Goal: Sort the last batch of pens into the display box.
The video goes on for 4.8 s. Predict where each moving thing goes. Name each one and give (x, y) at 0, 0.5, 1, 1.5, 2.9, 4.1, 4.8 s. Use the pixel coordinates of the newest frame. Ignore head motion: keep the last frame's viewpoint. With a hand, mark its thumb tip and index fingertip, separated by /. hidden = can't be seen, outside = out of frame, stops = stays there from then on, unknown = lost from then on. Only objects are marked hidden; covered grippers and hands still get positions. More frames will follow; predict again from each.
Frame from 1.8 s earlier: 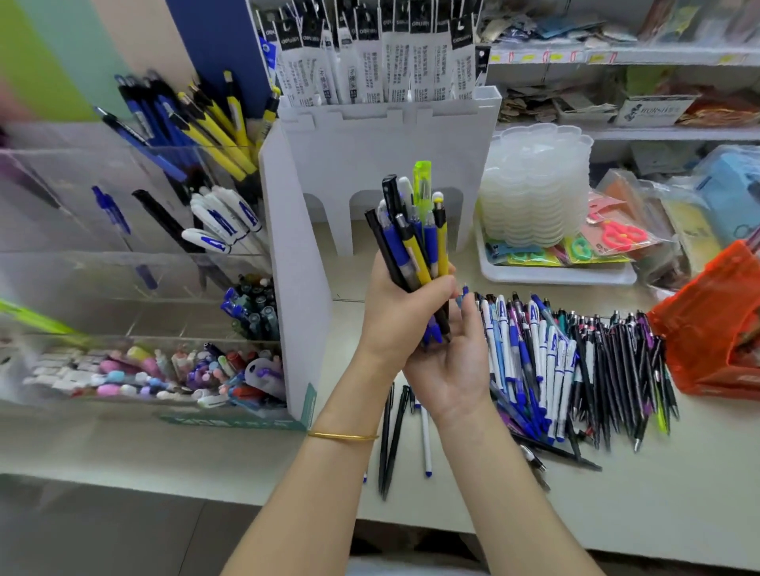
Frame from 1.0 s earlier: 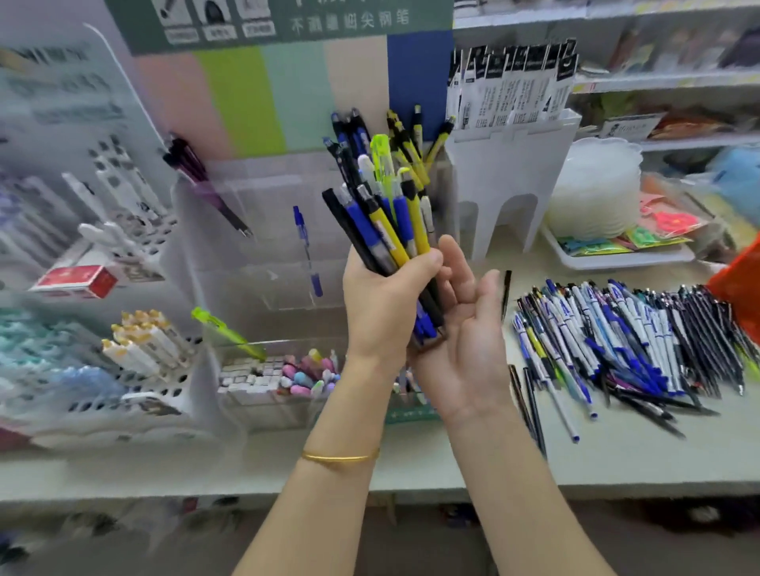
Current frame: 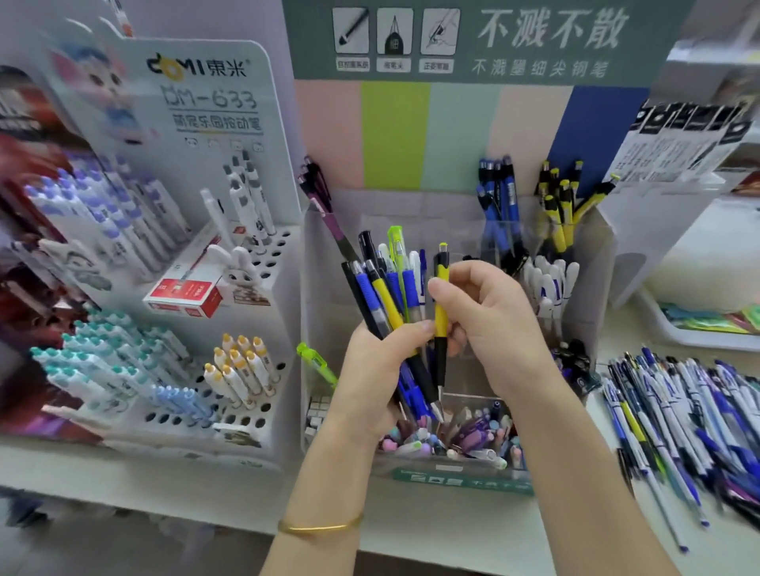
bunch of assorted pens: (394, 318) (380, 297) (395, 296) (412, 295) (488, 264) (425, 283) (397, 275)
yellow and black pens: (441, 318) (423, 272) (444, 268) (459, 265) (701, 129) (566, 207) (566, 207)
clear pens with blue caps: (398, 333) (386, 314) (400, 315) (416, 311) (488, 283) (438, 308) (417, 302)
slim black pens: (365, 309) (361, 290) (379, 286) (399, 282) (461, 245) (412, 270) (384, 259)
neon green pen: (399, 261) (385, 245) (400, 241) (419, 237) (497, 202) (429, 223) (402, 220)
left hand: (437, 323)/(440, 305) (418, 309)/(409, 286) (442, 304)/(432, 290) (456, 296)/(438, 285) (531, 287)/(514, 276) (456, 289)/(447, 270) (431, 282)/(424, 267)
right hand: (432, 280)/(435, 288) (366, 282)/(393, 274) (410, 274)/(410, 269) (414, 266)/(426, 262) (701, 75)/(684, 121) (402, 252)/(444, 243) (395, 238)/(414, 229)

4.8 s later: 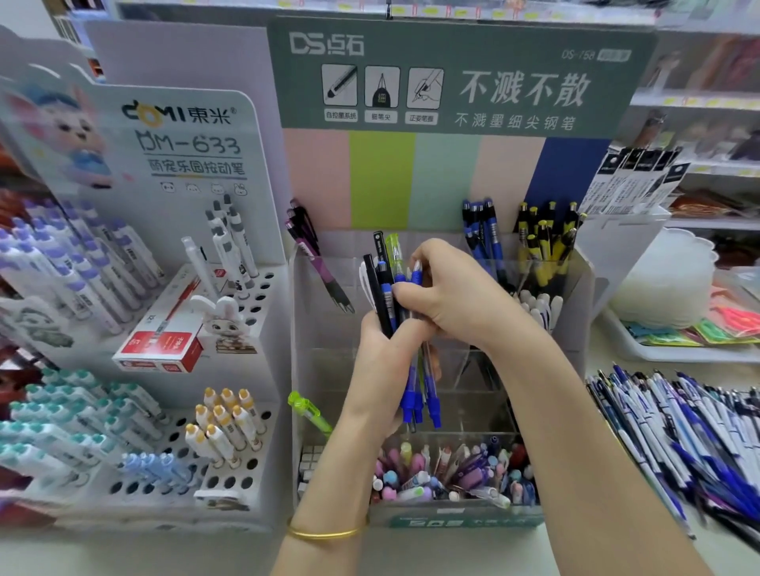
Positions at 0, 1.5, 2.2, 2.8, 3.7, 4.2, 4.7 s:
bunch of assorted pens: (394, 318) (362, 310) (349, 302) (342, 278) (350, 316) (353, 337) (371, 339)
clear pens with blue caps: (416, 344) (434, 316) (447, 299) (418, 319) (429, 296) (421, 328) (419, 324)
white pens with blue clips: hidden (378, 304) (368, 296) (358, 279) (368, 317) (380, 334) (408, 347)
blue and black click pens: hidden (347, 298) (329, 295) (326, 275) (334, 309) (348, 321) (364, 327)
slim black pens: (380, 303) (342, 305) (325, 295) (324, 272) (333, 309) (337, 333) (354, 335)
neon green pen: (397, 264) (371, 310) (364, 308) (359, 297) (358, 316) (366, 337) (388, 346)
left hand: (431, 326)/(419, 307) (388, 305)/(390, 300) (382, 290)/(372, 280) (381, 276)/(356, 258) (382, 314)/(374, 303) (384, 338)/(390, 322) (407, 348)/(418, 335)
right hand: (390, 281)/(407, 270) (461, 258)/(457, 263) (483, 291)/(506, 287) (446, 324)/(437, 316) (419, 299)/(430, 311) (403, 306)/(435, 298) (408, 285)/(413, 313)

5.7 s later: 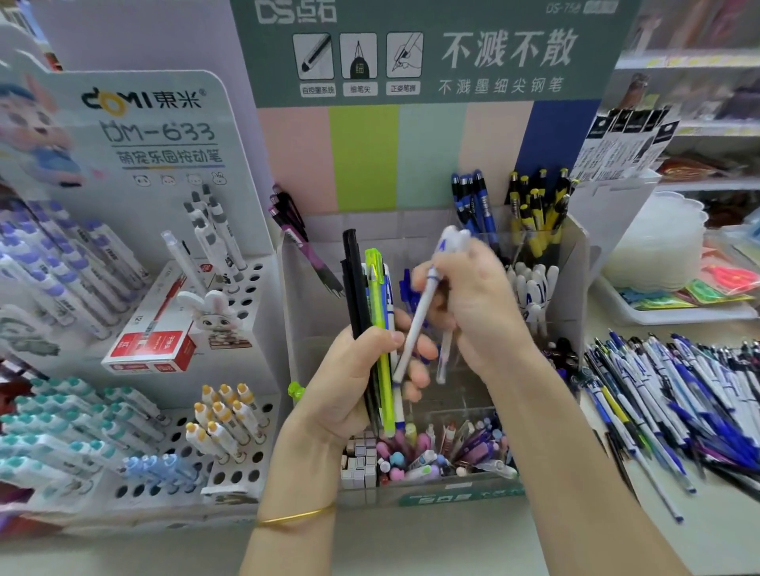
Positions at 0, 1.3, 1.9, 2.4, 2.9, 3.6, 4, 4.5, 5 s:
bunch of assorted pens: (374, 327) (453, 321) (445, 341) (474, 344) (481, 343) (461, 345) (451, 343) (408, 358) (405, 356)
white pens with blue clips: (430, 303) (578, 303) (545, 313) (666, 257) (631, 239) (572, 300) stops
blue and black click pens: hidden (472, 305) (471, 325) (505, 331) (508, 323) (485, 319) (482, 321) (446, 329) (498, 257)
slim black pens: (359, 311) (443, 307) (435, 322) (464, 327) (468, 325) (448, 331) (437, 330) (397, 345) (398, 336)
neon green pen: (381, 338) (460, 333) (446, 359) (474, 364) (484, 359) (468, 358) (460, 366) (419, 389) (413, 377)
left hand: (408, 345)/(415, 333) (491, 329)/(496, 319) (486, 360)/(497, 351) (505, 364)/(520, 363) (515, 359)/(524, 344) (499, 348)/(514, 326) (490, 351)/(503, 326) (444, 370)/(473, 346) (437, 364)/(462, 342)
right hand: (433, 258)/(432, 258) (508, 253)/(513, 255) (457, 269)/(472, 288) (660, 179)/(653, 205) (565, 220)/(587, 227) (564, 237)/(573, 217) (504, 252)/(499, 255) (415, 290)/(421, 309) (519, 211)/(525, 219)

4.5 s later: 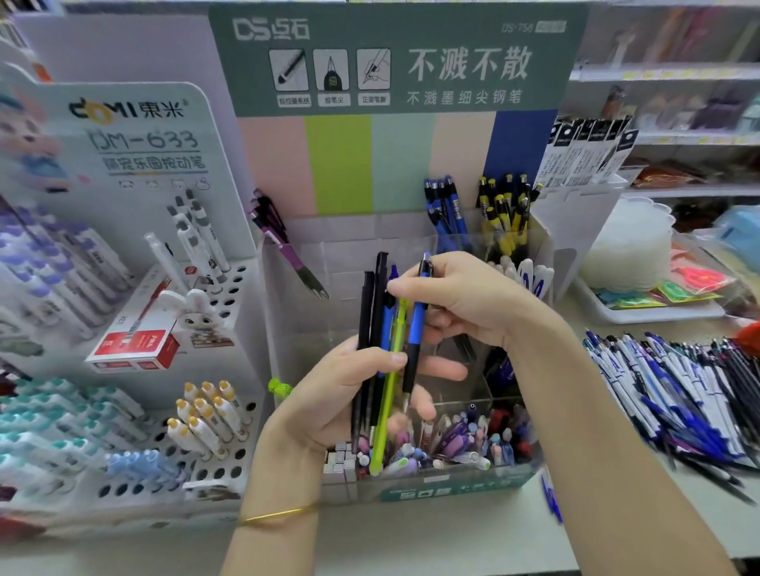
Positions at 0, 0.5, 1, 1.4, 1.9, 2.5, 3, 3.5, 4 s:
bunch of assorted pens: (380, 350) (379, 350) (396, 318) (397, 316) (397, 323) hidden hidden hidden hidden
blue and black click pens: (414, 323) (464, 255) (481, 181) (449, 218) (453, 223) stops
slim black pens: (369, 338) (372, 332) (388, 300) (388, 304) (391, 312) (340, 326) (455, 285) (459, 295) (447, 303)
neon green pen: (389, 380) (386, 370) (404, 333) (404, 330) (404, 335) (304, 425) (313, 384) (383, 365) (383, 362)
left hand: (413, 360)/(442, 339) (407, 356)/(434, 337) (432, 297)/(443, 297) (414, 302)/(442, 294) (419, 311)/(428, 311) (342, 378)/(342, 391) (318, 367)/(340, 361) (390, 356)/(411, 342) (391, 350)/(409, 335)
right hand: (386, 287)/(392, 304) (483, 213)/(487, 220) (503, 119)/(507, 128) (447, 194)/(465, 173) (436, 200)/(443, 212) (340, 281)/(343, 292) (466, 243)/(469, 244) (446, 277)/(460, 260) (465, 289)/(465, 279)

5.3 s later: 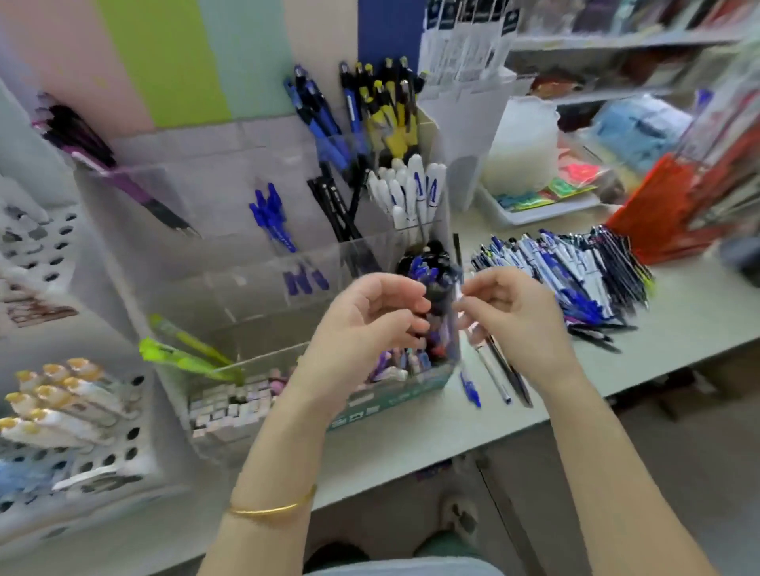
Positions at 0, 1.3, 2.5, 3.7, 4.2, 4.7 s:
handful of mixed pens: (489, 350) (489, 350) (481, 325) (473, 317) (457, 302) (449, 290)
light blue pen: hidden hidden hidden (520, 321) (497, 301) (475, 281)
left hand: (405, 316)/(425, 295) (445, 283)/(420, 268) (516, 296)/(473, 281) (502, 292)/(458, 270) (488, 298)/(450, 269) (468, 293)/(450, 279)
right hand: (462, 305)/(464, 296) (551, 264)/(546, 259) (535, 257)/(525, 253) (530, 251)/(523, 248) stops

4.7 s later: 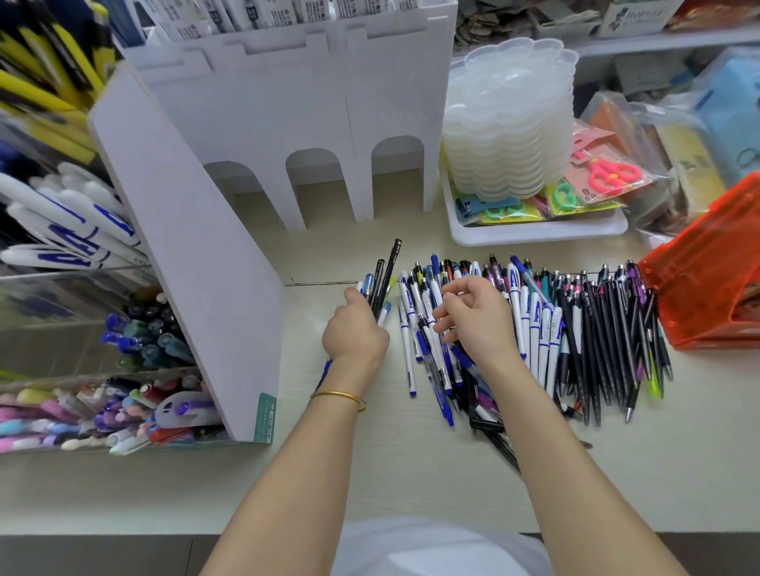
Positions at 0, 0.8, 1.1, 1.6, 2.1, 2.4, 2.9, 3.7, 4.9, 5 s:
handful of mixed pens: (368, 311) (342, 245) (355, 254) (361, 287) (352, 276) (352, 286) (324, 297) (5, 542) outside outside
light blue pen: (382, 315) (376, 256) (388, 264) (405, 256) (383, 227) (400, 225) (364, 226) (123, 467) outside outside
left hand: (367, 328)/(353, 304) (383, 249)/(360, 197) (398, 273)/(365, 204) (402, 296)/(364, 226) (399, 276)/(363, 251) (406, 285)/(372, 244) (383, 291)/(357, 263) (150, 467)/(197, 411) outside outside
right hand: (454, 298)/(443, 291) (408, 300)/(364, 318) (395, 286)/(360, 289) (385, 278)/(357, 266) (381, 277)/(354, 274) (377, 269)/(350, 257) (359, 285)/(326, 281) (121, 347)/(102, 337) outside outside

